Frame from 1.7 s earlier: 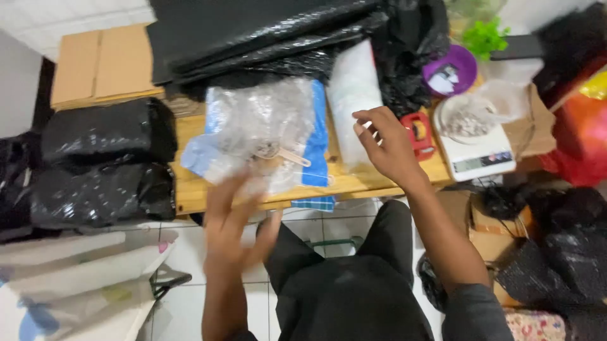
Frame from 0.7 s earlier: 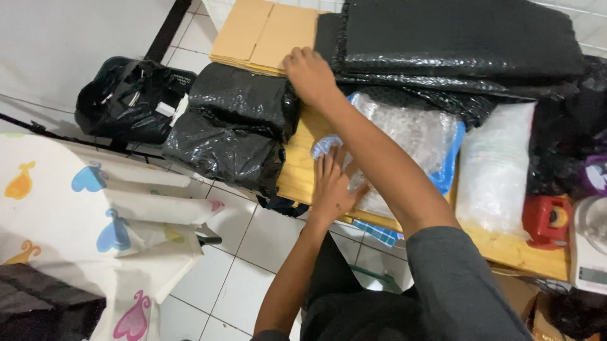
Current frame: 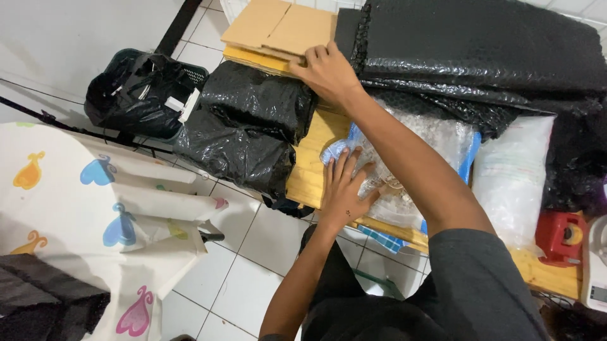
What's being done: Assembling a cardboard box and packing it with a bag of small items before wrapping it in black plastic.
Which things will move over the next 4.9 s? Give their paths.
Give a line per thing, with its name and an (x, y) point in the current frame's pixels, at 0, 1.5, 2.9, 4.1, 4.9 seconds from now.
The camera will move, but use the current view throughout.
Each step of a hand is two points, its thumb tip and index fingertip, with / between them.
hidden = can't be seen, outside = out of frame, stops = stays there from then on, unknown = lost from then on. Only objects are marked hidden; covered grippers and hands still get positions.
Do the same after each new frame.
brown cardboard box: (282, 28) (279, 14) (458, 129) (466, 147) outside
left hand: (382, 190)/(374, 167) (378, 190)/(370, 167) (382, 183)/(377, 155) (397, 191)/(400, 150) (505, 273)/(535, 229)
right hand: (309, 70)/(296, 61) (299, 50)/(295, 31) (495, 189)/(509, 163) (398, 213)/(401, 212) (537, 234)/(539, 188)

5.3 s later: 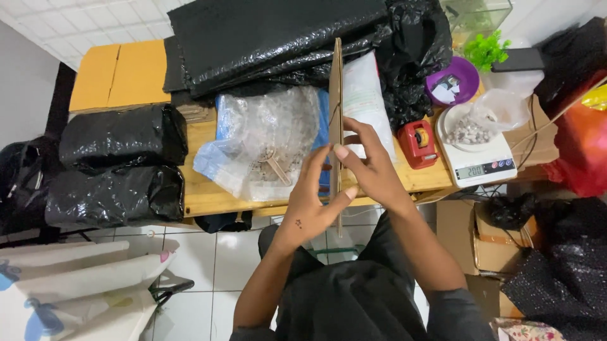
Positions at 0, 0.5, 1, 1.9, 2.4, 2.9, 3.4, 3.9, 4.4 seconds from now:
brown cardboard box: (337, 128) (347, 132) (331, 132) (329, 130) (334, 136) (333, 139) (331, 145) (326, 139) (324, 140)
left hand: (355, 192)/(332, 144) (329, 193)/(312, 153) (288, 190)/(295, 161) (327, 162)/(320, 126) (299, 140)/(297, 77) (304, 121)/(304, 122) (339, 121)/(328, 96) (333, 219)/(321, 170) (326, 176)/(321, 165)
right hand: (335, 145)/(342, 116) (363, 157)/(360, 125) (381, 163)/(377, 116) (360, 174)/(350, 141) (363, 174)/(351, 140) (359, 175)/(345, 139) (348, 176)/(343, 139) (353, 166)/(350, 139) (359, 167)/(359, 130)

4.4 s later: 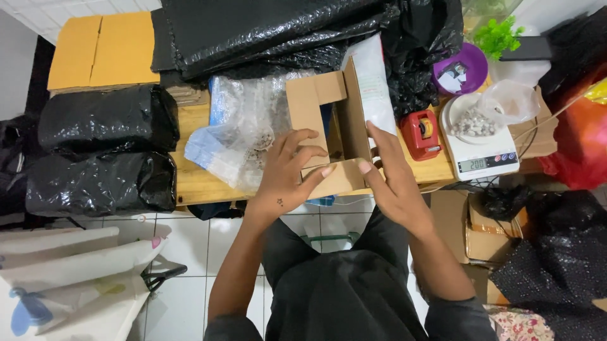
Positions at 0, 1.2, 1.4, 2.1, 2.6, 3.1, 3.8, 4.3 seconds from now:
brown cardboard box: (329, 131) (335, 135) (332, 135) (324, 130) (327, 126) (327, 122) (321, 121) (324, 128)
left hand: (330, 168)/(324, 157) (339, 95)/(328, 81) (334, 81)/(327, 76) (331, 54)/(327, 69) (327, 50)/(323, 55) (329, 54)/(327, 55) (330, 52)/(323, 50) (327, 82)/(328, 68)
right hand: (365, 161)/(367, 122) (369, 163)/(367, 129) (365, 163)/(364, 129) (351, 158)/(348, 137) (341, 163)/(338, 141) (334, 165)/(332, 147) (320, 143)/(319, 120) (312, 157)/(321, 120)

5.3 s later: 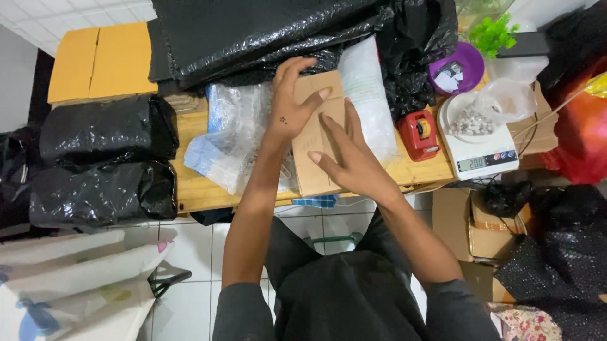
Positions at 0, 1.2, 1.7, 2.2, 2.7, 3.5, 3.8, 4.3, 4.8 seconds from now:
brown cardboard box: (321, 134) (326, 140) (349, 130) (357, 121) (331, 120) (321, 141) (320, 139) (316, 140) (313, 140)
left hand: (325, 89)/(316, 62) (309, 96)/(299, 83) (353, 141)/(330, 105) (371, 214)/(307, 141) (274, 206)/(284, 156) (277, 157)/(264, 142) (275, 163)/(268, 146) (299, 164)/(283, 153) (293, 161)/(283, 150)
right hand: (313, 155)/(323, 116) (336, 90)/(335, 72) (414, 120)/(403, 74) (428, 161)/(409, 118) (411, 142)/(384, 130) (374, 150)/(378, 124) (361, 149)/(365, 126) (344, 157)/(354, 131) (339, 160)/(343, 134)

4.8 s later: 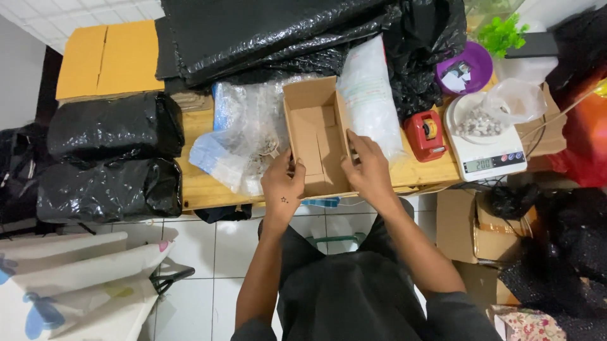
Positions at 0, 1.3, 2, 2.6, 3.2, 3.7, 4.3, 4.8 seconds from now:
left hand: (298, 159)/(289, 148) (322, 187)/(305, 145) (320, 191)/(305, 146) (319, 189)/(302, 143) (323, 207)/(303, 149) (322, 208)/(307, 181) (324, 204)/(299, 194) (324, 203)/(302, 192)
right hand: (345, 159)/(349, 132) (350, 156)/(357, 134) (349, 157)/(356, 135) (347, 155)/(354, 134) (345, 152)/(352, 132) (341, 147)/(349, 117) (321, 108)/(315, 77) (316, 99)/(317, 91)

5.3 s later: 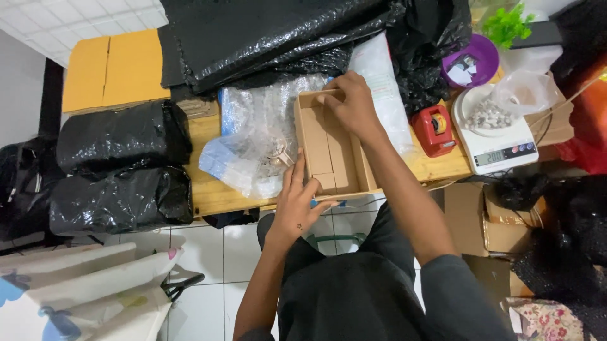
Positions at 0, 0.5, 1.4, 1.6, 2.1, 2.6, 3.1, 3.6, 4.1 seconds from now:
brown cardboard box: (332, 142) (338, 144) (334, 105) stops
crumpled black plastic bag: (437, 25) (437, 25) (398, 61) (360, 87) (374, 150) (357, 160) (356, 146) (359, 157) (374, 161)
left hand: (337, 202)/(317, 192) (339, 214)/(323, 171) (347, 186)/(335, 157) (332, 154)/(300, 115) (284, 190)/(274, 140) (289, 164)/(278, 135) (285, 148)/(287, 133) (279, 133)/(285, 141) (287, 140)/(292, 152)
right hand: (323, 96)/(326, 91) (384, 56)/(382, 49) (433, 79)/(459, 21) (419, 109)/(433, 58) (467, 78)/(459, 85) (455, 93)/(441, 112) (428, 132)/(451, 83) (465, 102)/(453, 116) (501, 105)/(490, 109)

